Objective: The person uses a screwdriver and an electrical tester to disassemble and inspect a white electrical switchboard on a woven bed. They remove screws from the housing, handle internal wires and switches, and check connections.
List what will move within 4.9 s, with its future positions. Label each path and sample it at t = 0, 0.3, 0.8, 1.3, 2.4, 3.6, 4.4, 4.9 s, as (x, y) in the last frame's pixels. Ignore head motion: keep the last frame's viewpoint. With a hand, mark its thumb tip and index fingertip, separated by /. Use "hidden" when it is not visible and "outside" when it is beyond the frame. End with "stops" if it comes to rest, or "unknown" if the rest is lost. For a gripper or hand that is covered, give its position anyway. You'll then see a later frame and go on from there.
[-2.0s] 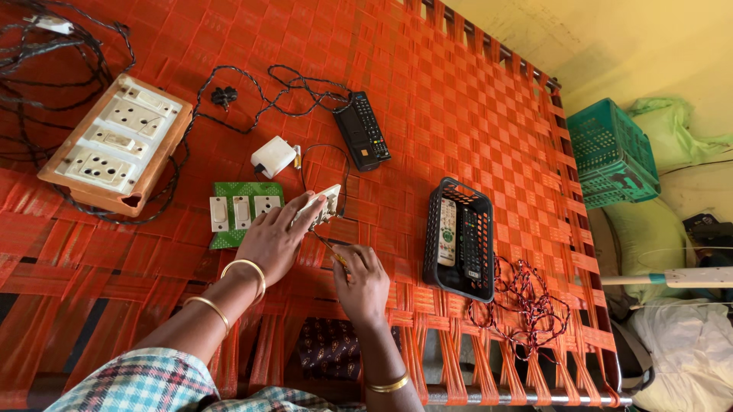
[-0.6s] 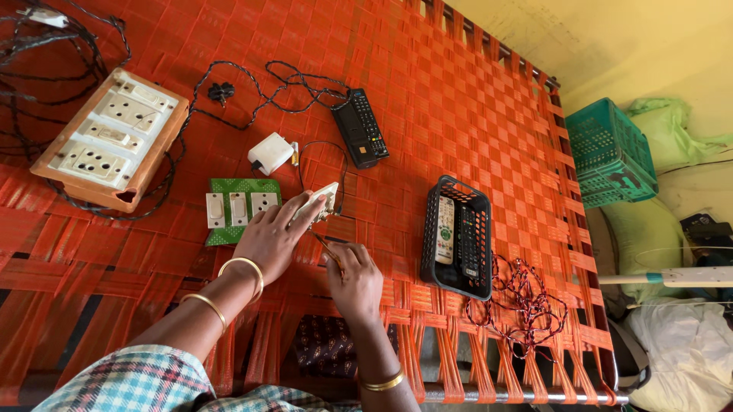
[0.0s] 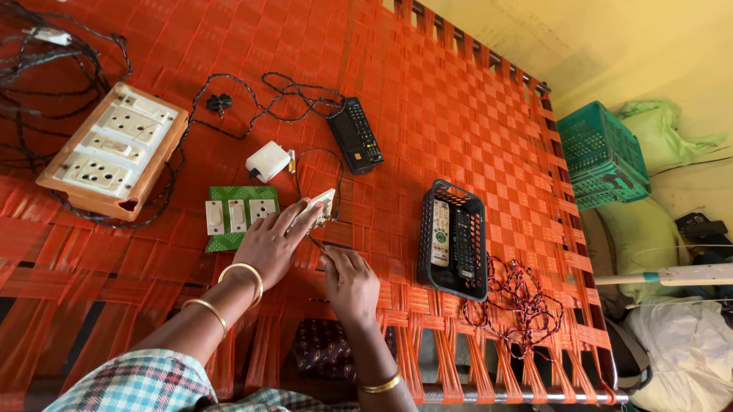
right hand: (327, 257)/(330, 249) (324, 263)/(328, 253) (324, 263)/(327, 257) (325, 260)/(327, 250) (321, 263)/(333, 256) (330, 262)/(329, 244) (324, 258)/(316, 255) (327, 257)/(311, 259)

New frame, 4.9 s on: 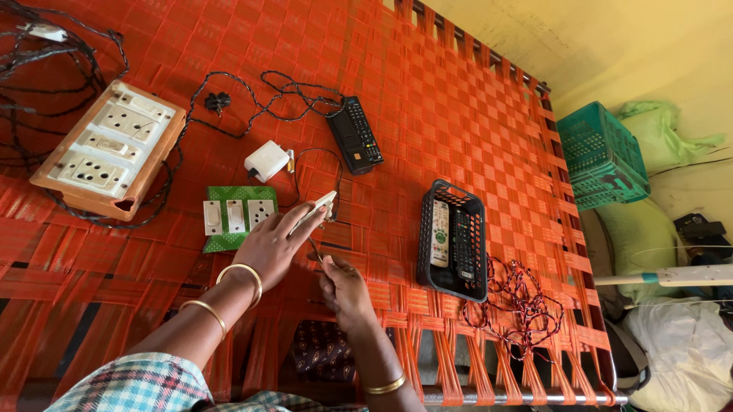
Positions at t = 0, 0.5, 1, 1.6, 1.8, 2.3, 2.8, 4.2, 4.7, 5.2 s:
white switch and socket plate: (316, 213) (316, 221) (319, 260) (319, 261) (320, 257) (320, 262) (314, 257) (314, 238) (271, 211) (265, 205)
amber-handled tester screwdriver: (320, 259) (319, 265) (347, 260) (361, 260) (373, 225) (351, 233) (352, 235) (346, 228) (337, 235) (291, 267)
left hand: (279, 244)/(321, 205) (311, 251)/(314, 200) (311, 293)/(320, 221) (304, 270)/(309, 219) (301, 268)/(310, 230) (296, 241)/(288, 209) (262, 258)/(238, 176) (326, 260)/(306, 216) (251, 202)/(267, 196) (254, 203)/(266, 191)
right hand: (328, 257)/(312, 259) (327, 262)/(313, 265) (352, 263)/(341, 262) (368, 259)/(358, 260) (369, 231)/(360, 232) (343, 238)/(347, 235) (343, 237)/(348, 238) (345, 231)/(339, 227) (337, 235)/(329, 225) (298, 260)/(279, 258)

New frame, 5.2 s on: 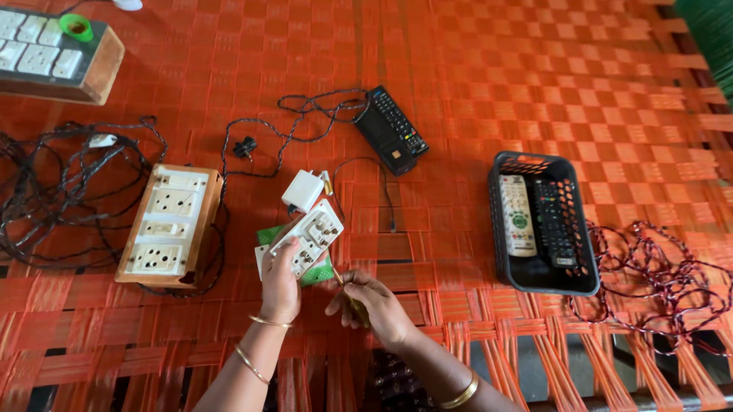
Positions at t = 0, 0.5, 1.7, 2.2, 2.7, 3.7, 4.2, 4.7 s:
white switch and socket plate: (307, 238) (308, 239) (306, 245) (310, 245) (316, 247) (328, 248) (328, 246) (311, 242)
amber-handled tester screwdriver: (347, 292) (348, 277) (346, 281) (349, 276) (344, 271) (348, 276) (351, 279) (363, 337)
left hand: (295, 240)/(306, 224) (297, 242)/(305, 225) (286, 239)/(299, 231) (295, 243)/(300, 232) (302, 243)/(309, 232) (315, 247)/(329, 234) (306, 241)/(327, 248) (260, 237)/(301, 219)
right hand: (352, 283)/(334, 286) (353, 283)/(339, 273) (353, 291)/(346, 272) (355, 284)/(352, 265) (354, 284)/(350, 267) (346, 284)/(348, 270) (361, 276)/(350, 287) (367, 349)/(358, 345)

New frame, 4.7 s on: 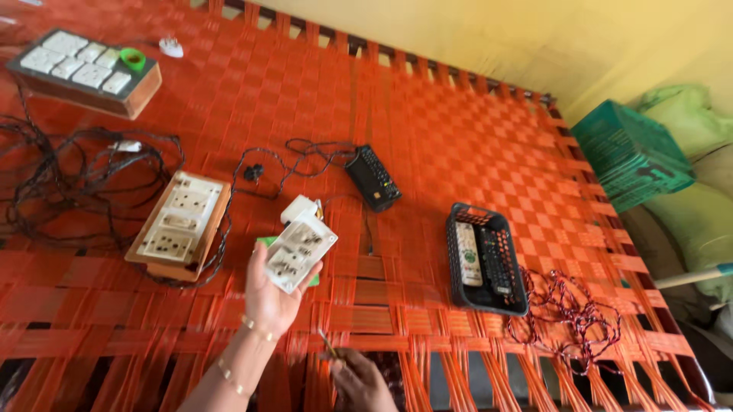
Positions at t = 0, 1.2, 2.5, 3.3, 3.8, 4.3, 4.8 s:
white switch and socket plate: (299, 252) (232, 362) (244, 363) (296, 359) (291, 354) (263, 336) (235, 345)
amber-handled tester screwdriver: (331, 350) outside outside outside outside (285, 408) outside
left hand: (256, 241)/(291, 233) (187, 405)/(254, 300) (234, 406)/(256, 298) (295, 390)/(298, 323) (284, 386)/(292, 319) (248, 356)/(273, 299) (190, 368)/(252, 307)
right hand: (334, 361)/(325, 359) outside/(339, 408) outside/(303, 403) outside outside outside outside/(307, 402)

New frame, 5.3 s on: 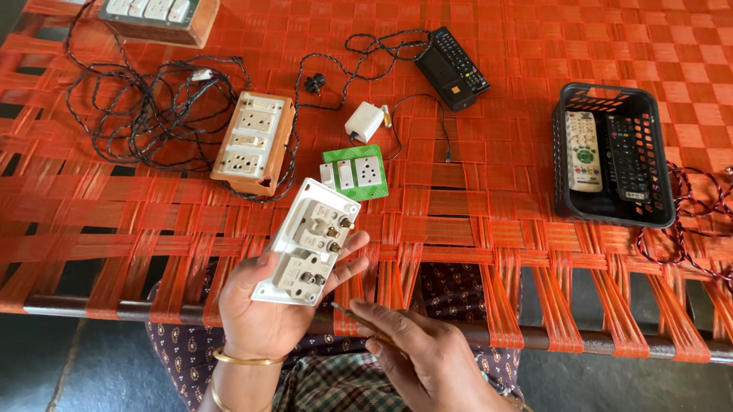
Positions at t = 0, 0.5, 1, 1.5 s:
white switch and socket plate: (307, 243) (313, 248) (321, 259) (344, 259)
amber-handled tester screwdriver: (366, 325) (363, 311) stops
left hand: (261, 257)/(327, 209) (275, 265)/(334, 213) (293, 278)/(333, 210) (336, 302)/(349, 229)
right hand: (375, 349)/(362, 304) (379, 337)/(370, 305) (375, 340)/(363, 306) (361, 330)/(371, 299)

